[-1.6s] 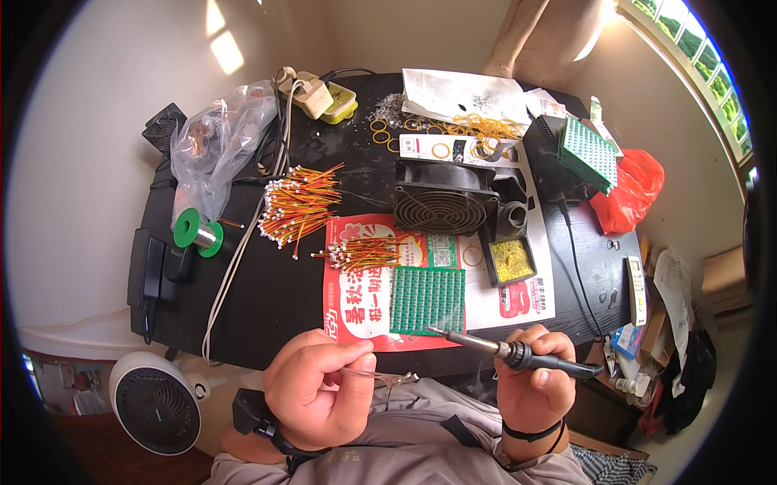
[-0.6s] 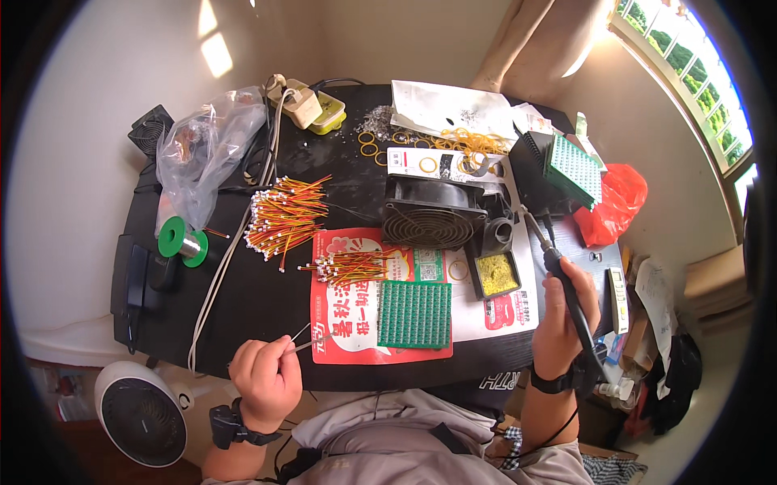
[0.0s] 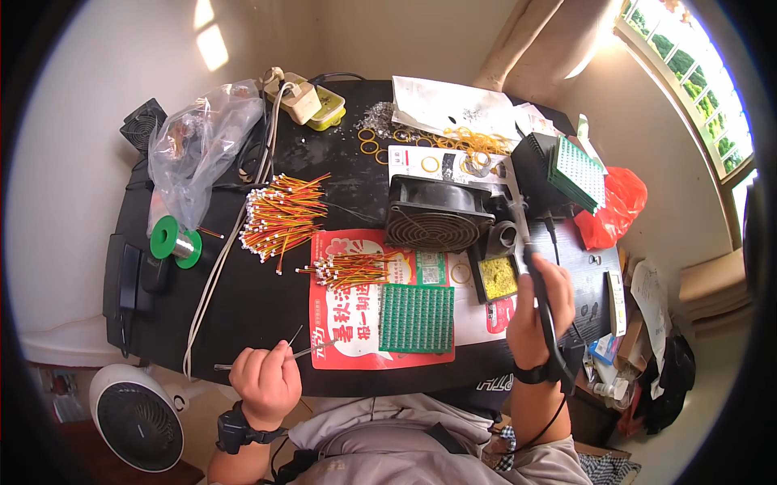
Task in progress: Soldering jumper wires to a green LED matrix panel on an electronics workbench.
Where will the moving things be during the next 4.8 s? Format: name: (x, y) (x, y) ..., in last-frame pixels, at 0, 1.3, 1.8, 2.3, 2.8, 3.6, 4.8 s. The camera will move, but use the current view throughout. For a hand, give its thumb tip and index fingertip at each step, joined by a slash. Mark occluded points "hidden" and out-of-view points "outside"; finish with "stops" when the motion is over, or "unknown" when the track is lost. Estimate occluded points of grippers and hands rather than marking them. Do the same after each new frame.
black soldering iron: (532, 257) (555, 316) (540, 343) (538, 340) (536, 338) (531, 337) (550, 269)
bundle of silver solder wire: (289, 356) (284, 352) (463, 381) (470, 380) (474, 372) (468, 365) (373, 327)
left hand: (282, 350)/(285, 345) (275, 359)/(278, 354) (426, 373)/(437, 363) (432, 366)/(444, 358) (435, 356)/(448, 349) (432, 356)/(447, 340) (360, 331)/(365, 321)
right hand: (524, 276)/(533, 255) (585, 323)/(567, 305) (570, 337)/(552, 337) (569, 335)/(550, 335) (566, 329)/(546, 331) (561, 329)/(541, 332) (540, 286)/(558, 265)

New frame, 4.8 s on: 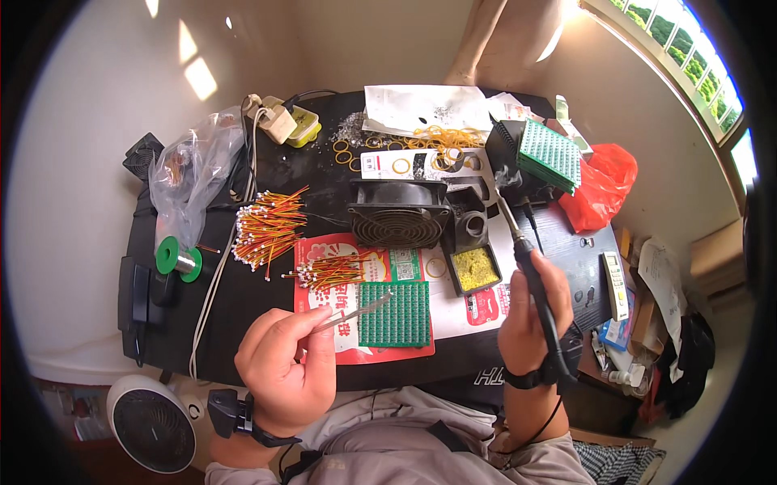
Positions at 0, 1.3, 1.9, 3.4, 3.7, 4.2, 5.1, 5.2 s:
black soldering iron: (524, 255) (648, 338) (521, 276) (498, 289) (471, 281) (492, 318) (524, 294) (525, 292)
bundle of silver solder wire: (340, 320) (547, 210) (559, 246) stops
left hand: (326, 324)/(328, 313) (579, 241)/(577, 238) (259, 345)/(261, 333) (291, 318)/(291, 309) (289, 310)/(290, 303) (322, 283)/(324, 268) (331, 275)/(330, 266) (329, 273)/(331, 262)
right hand: (517, 274)/(532, 250) (644, 369)/(658, 343) (508, 298)/(528, 273) (525, 299)/(523, 285) (458, 305)/(488, 276) (505, 330)/(511, 310) (529, 299)/(540, 291) (531, 297)/(543, 288)

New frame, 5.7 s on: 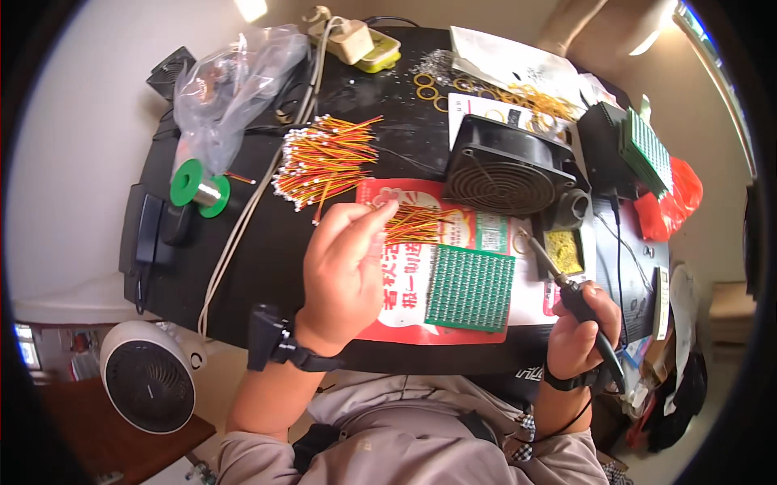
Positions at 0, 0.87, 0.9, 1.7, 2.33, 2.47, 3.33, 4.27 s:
black soldering iron: (574, 298) (572, 300) (570, 297) (550, 294) (522, 306) (514, 308) (504, 307) (512, 309)
red and yellow jumper wire: (388, 218) (456, 310) (456, 308) (428, 269) (433, 277) stops
left hand: (382, 232)/(398, 205) (433, 307)/(435, 299) (432, 306)/(435, 298) (416, 276)/(419, 267) (410, 284)/(425, 269) stops
right hand: (584, 328)/(592, 288) (588, 299)/(588, 286) (590, 295)/(587, 284) (569, 297)/(566, 282) (512, 322)/(539, 294) (503, 325)/(530, 296) (492, 323)/(518, 295) (498, 324)/(527, 297)

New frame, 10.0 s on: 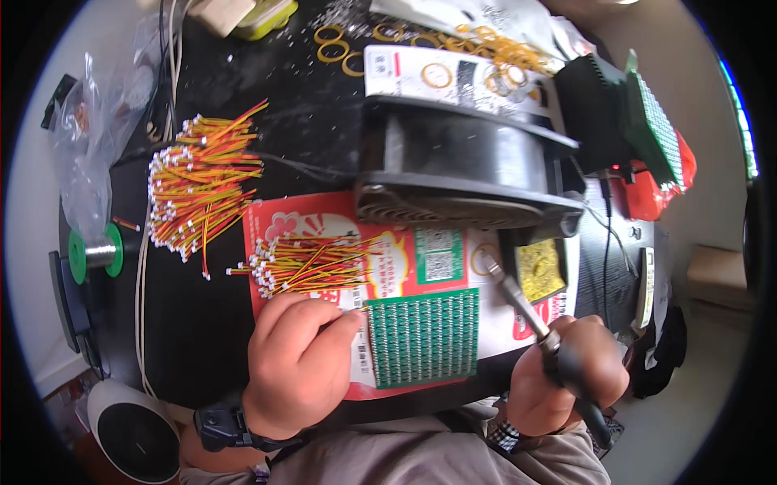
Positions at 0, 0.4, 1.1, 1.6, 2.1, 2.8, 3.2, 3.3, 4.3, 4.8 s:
black soldering iron: (556, 352) (598, 280) (641, 201) (639, 202) (639, 202) (648, 202) (645, 199) (639, 200) (644, 200) (647, 200)
left hand: (340, 328)/(356, 316) (324, 309)/(339, 309) (297, 311)/(310, 309) stops
right hand: (542, 398)/(595, 357) (567, 301)/(614, 283) (607, 182)/(646, 188) stops

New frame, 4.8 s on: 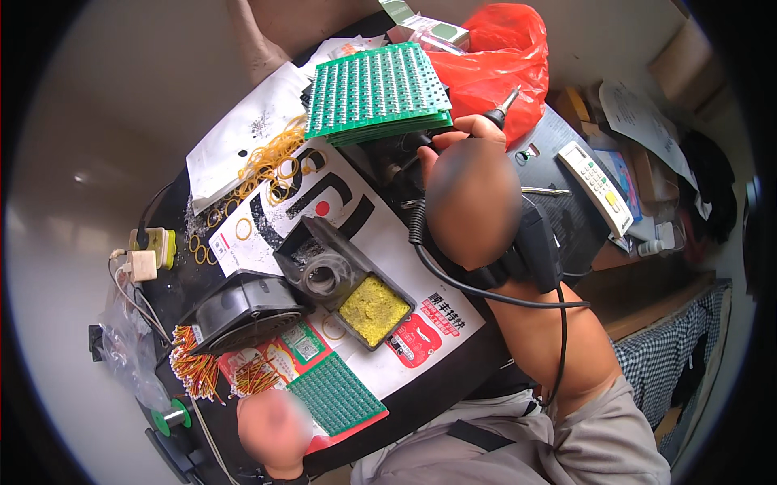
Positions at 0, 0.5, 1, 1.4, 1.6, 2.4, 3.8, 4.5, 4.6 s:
black soldering iron: (488, 124) (529, 264) (398, 373) (404, 352) (410, 351) (414, 399) (422, 399) stops
left hand: (285, 403)/(284, 398) (304, 388)/(301, 385) (285, 474)/(271, 471) outside outside (307, 469)/(304, 467) (318, 462)/(317, 462) (321, 448)/(320, 448) (322, 445)/(320, 444)
right hand: (434, 150)/(468, 122) (444, 284)/(492, 268) (378, 378)/(372, 376) (383, 358)/(377, 348) (392, 356)/(386, 348) (402, 394)/(400, 388) (408, 396)/(401, 398) (410, 399)/(410, 397) (411, 399)/(411, 397)

